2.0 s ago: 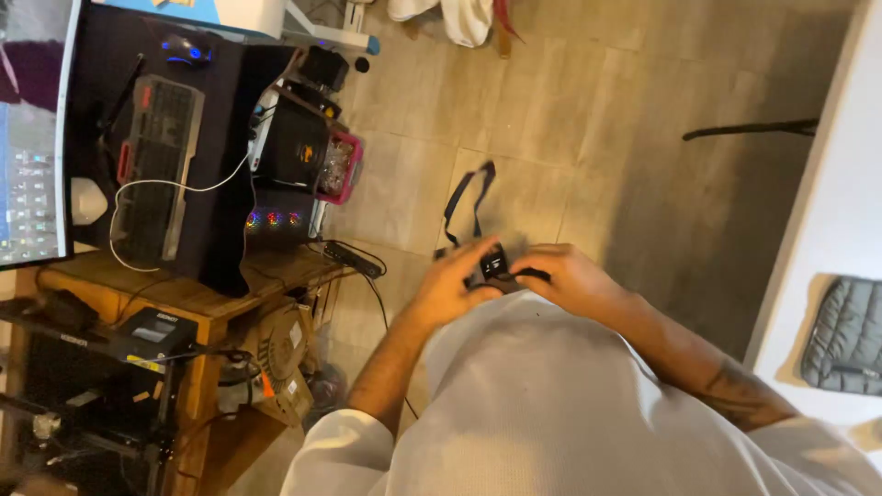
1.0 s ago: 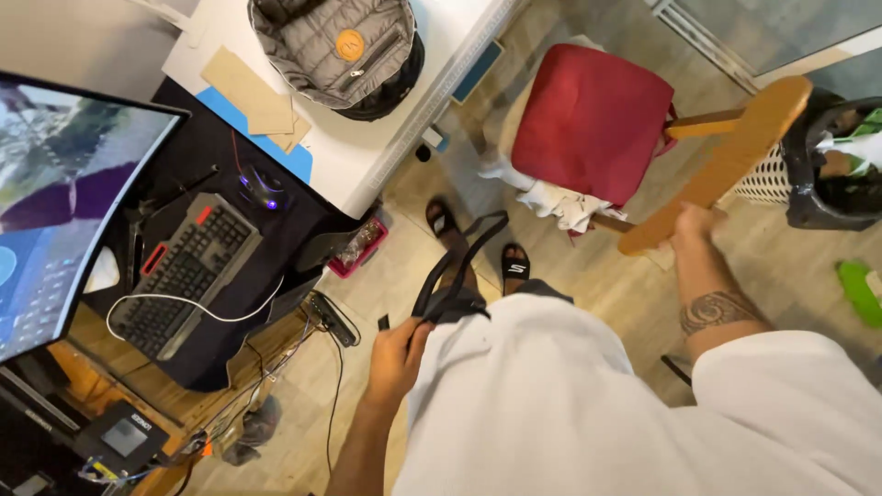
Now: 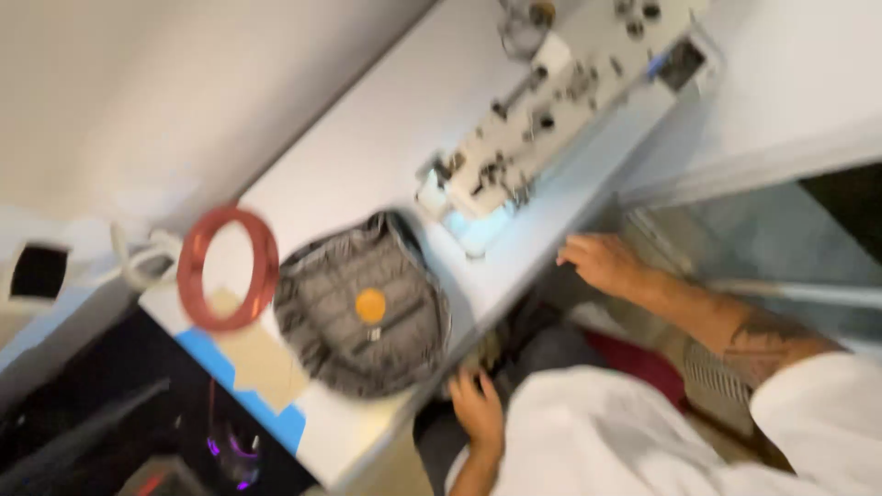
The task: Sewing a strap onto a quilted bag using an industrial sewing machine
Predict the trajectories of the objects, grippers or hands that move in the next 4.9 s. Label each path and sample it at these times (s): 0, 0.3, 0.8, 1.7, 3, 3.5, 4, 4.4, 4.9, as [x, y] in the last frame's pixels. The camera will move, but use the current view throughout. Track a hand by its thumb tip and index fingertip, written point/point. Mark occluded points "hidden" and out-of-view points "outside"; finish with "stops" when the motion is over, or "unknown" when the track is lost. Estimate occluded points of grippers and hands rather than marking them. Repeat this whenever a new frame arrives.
black strap: hidden hidden hidden [585, 207] [612, 244] [616, 327] [580, 308] [565, 265] [536, 290]
gray and black quilted bag: [362, 306] [362, 306] [362, 306] [362, 306] [362, 306] [362, 306] [355, 318] [397, 308] [404, 303]
left hand: [494, 377]/[477, 366] [539, 299]/[531, 293] [510, 243]/[504, 234] [533, 305]/[532, 304] [544, 386]/[546, 374] [598, 436]/[612, 436] [439, 257]/[422, 260] [460, 346]/[461, 325] [525, 293]/[527, 281]
right hand: [580, 267]/[563, 266] [571, 188]/[560, 186] [560, 190]/[547, 181] [593, 196]/[587, 204] [631, 159]/[617, 163] [616, 250]/[610, 226] [598, 293]/[591, 301] [560, 256]/[554, 259] [504, 242]/[496, 237]

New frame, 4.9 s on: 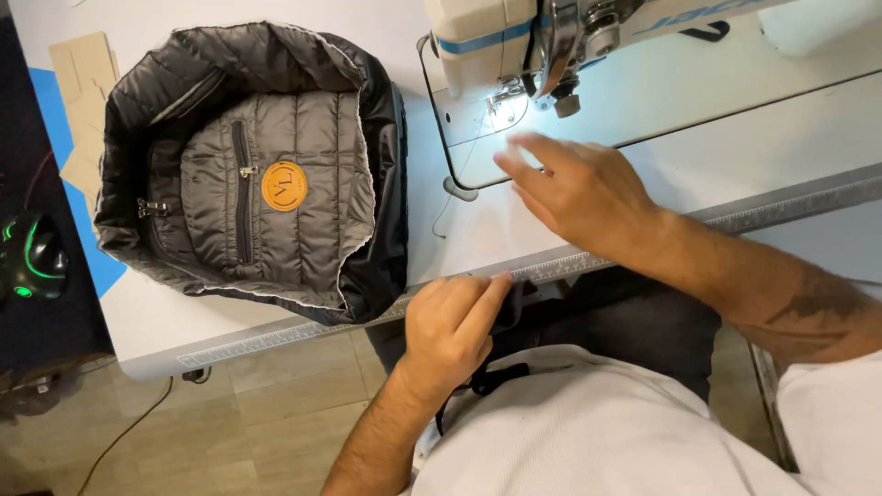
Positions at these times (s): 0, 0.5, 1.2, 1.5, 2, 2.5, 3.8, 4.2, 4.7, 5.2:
black strap: [513, 300] [535, 312] [525, 266] [511, 248] [546, 247] [528, 255] [552, 247] [530, 228] stops
gray and black quilted bag: [252, 172] [252, 172] [252, 172] [252, 172] [252, 172] [252, 172] [234, 182] [266, 209] [288, 199] [287, 200]
left hand: [490, 294]/[510, 275] [531, 299]/[539, 296] [513, 249]/[499, 220] [496, 227]/[473, 225] [527, 190]/[485, 199] [525, 188]/[477, 205] [348, 190]/[371, 176] [352, 226]/[391, 186] [413, 120]/[429, 92] [379, 185]/[393, 172]
right hand: [514, 182]/[506, 165] [504, 128]/[503, 143] [510, 125]/[508, 147] [519, 208]/[530, 214] [536, 211]/[550, 220] [602, 100]/[617, 100] [554, 227]/[527, 225] [526, 209]/[523, 180] [527, 204]/[527, 203] [532, 210]/[523, 204]

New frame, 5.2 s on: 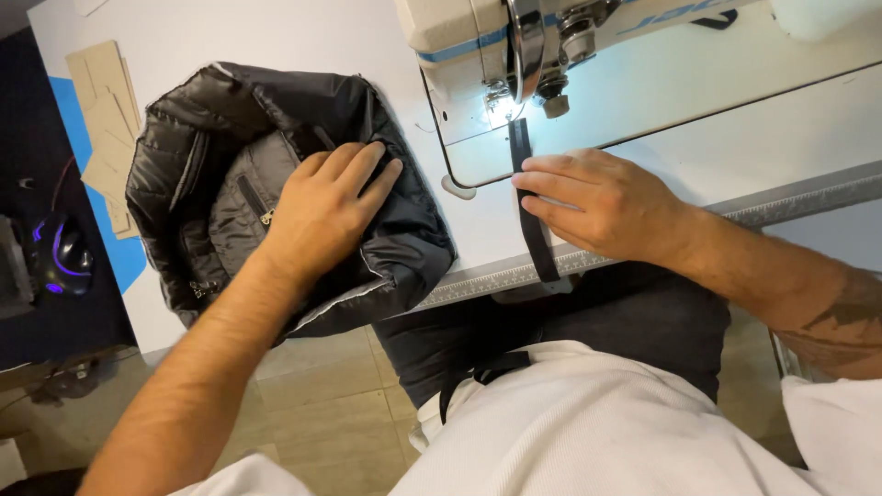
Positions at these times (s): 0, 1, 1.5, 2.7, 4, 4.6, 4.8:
black strap: [532, 220] [495, 233] [486, 222] [489, 220] [515, 220] [526, 234] [525, 239]
gray and black quilted bag: [287, 200] [346, 195] [340, 193] [339, 184] [349, 146] stops
left hand: [378, 183]/[393, 169] [434, 194]/[438, 195] [434, 196]/[456, 181] [433, 195]/[454, 183] [457, 159]/[474, 137] [466, 151]/[478, 126] [467, 151]/[479, 124]
right hand: [531, 206]/[522, 201] [498, 235]/[492, 227] [506, 214]/[494, 206] [498, 201]/[489, 201] [508, 178]/[489, 149] [516, 171]/[496, 134] [517, 174]/[497, 135]

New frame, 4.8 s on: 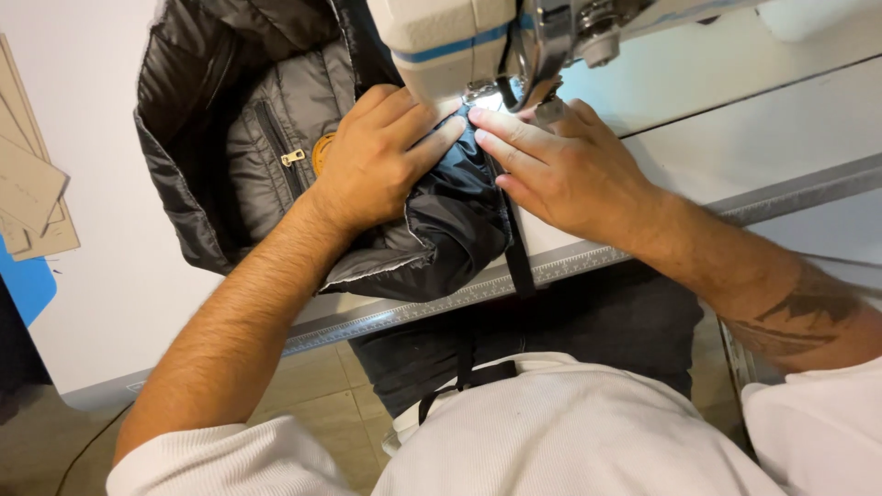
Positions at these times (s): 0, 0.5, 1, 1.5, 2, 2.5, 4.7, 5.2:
left hand: [449, 152]/[462, 121] [497, 315]/[507, 222] [466, 262]/[484, 223] [493, 278]/[489, 222] [523, 274]/[478, 209] [521, 272]/[478, 210] [514, 242]/[484, 149] [521, 245]/[488, 151]
right hand: [502, 175]/[481, 133] [525, 288]/[524, 275] [534, 222]/[522, 200] [503, 192]/[489, 171] [501, 127]/[536, 137] [546, 114]/[569, 121] unknown

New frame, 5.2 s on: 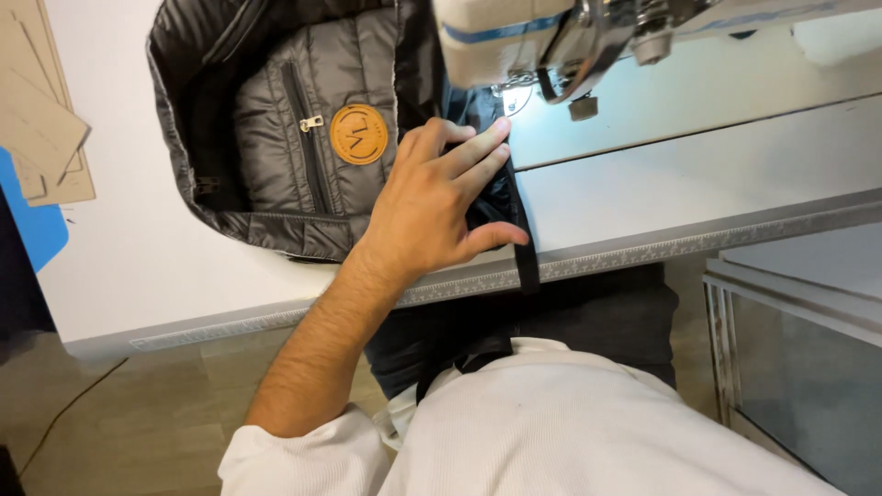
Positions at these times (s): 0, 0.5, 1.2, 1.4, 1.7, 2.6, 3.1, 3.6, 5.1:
black strap: [522, 241] [527, 251] [524, 244] [526, 245] [525, 243] [521, 251] [525, 244] [522, 243] [511, 276]
left hand: [527, 242]/[502, 147] [533, 239]/[501, 145] [529, 238]/[501, 145] [530, 237]/[502, 145] [530, 238]/[500, 147] [514, 264]/[493, 200] [509, 239]/[503, 192] [506, 241]/[503, 193] [478, 219]/[497, 219]

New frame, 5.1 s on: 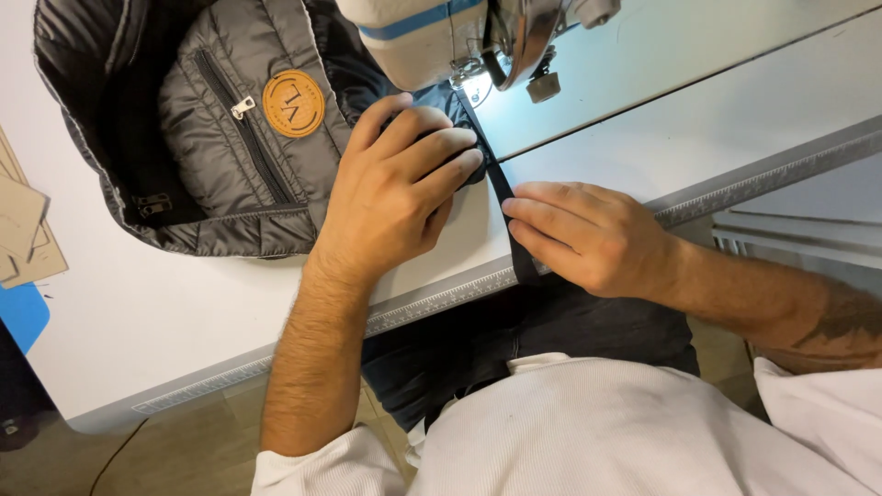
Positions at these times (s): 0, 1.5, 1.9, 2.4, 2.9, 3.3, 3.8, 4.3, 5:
black strap: [511, 218] [503, 222] [508, 238] [517, 255] [491, 257] [486, 263] [474, 261] [494, 251] [485, 254]
gray and black quilted bag: [255, 110] [253, 110] [253, 116] [255, 123] [257, 121] [262, 121] [255, 121] [255, 121] [257, 129]
left hand: [455, 161]/[476, 156] [448, 158]/[455, 149] [435, 171]/[447, 150] [451, 158]/[442, 144] [467, 163]/[442, 168] [439, 163]/[468, 146] [449, 171]/[468, 160] [458, 167]/[469, 161] [469, 161]/[474, 147]
right hand: [515, 224]/[515, 220] [504, 175]/[486, 153] [509, 181]/[483, 150] [506, 204]/[509, 208] [496, 231]/[489, 225] [486, 230]/[483, 225] [482, 226]/[478, 229] [508, 176]/[493, 172] [513, 181]/[487, 168]

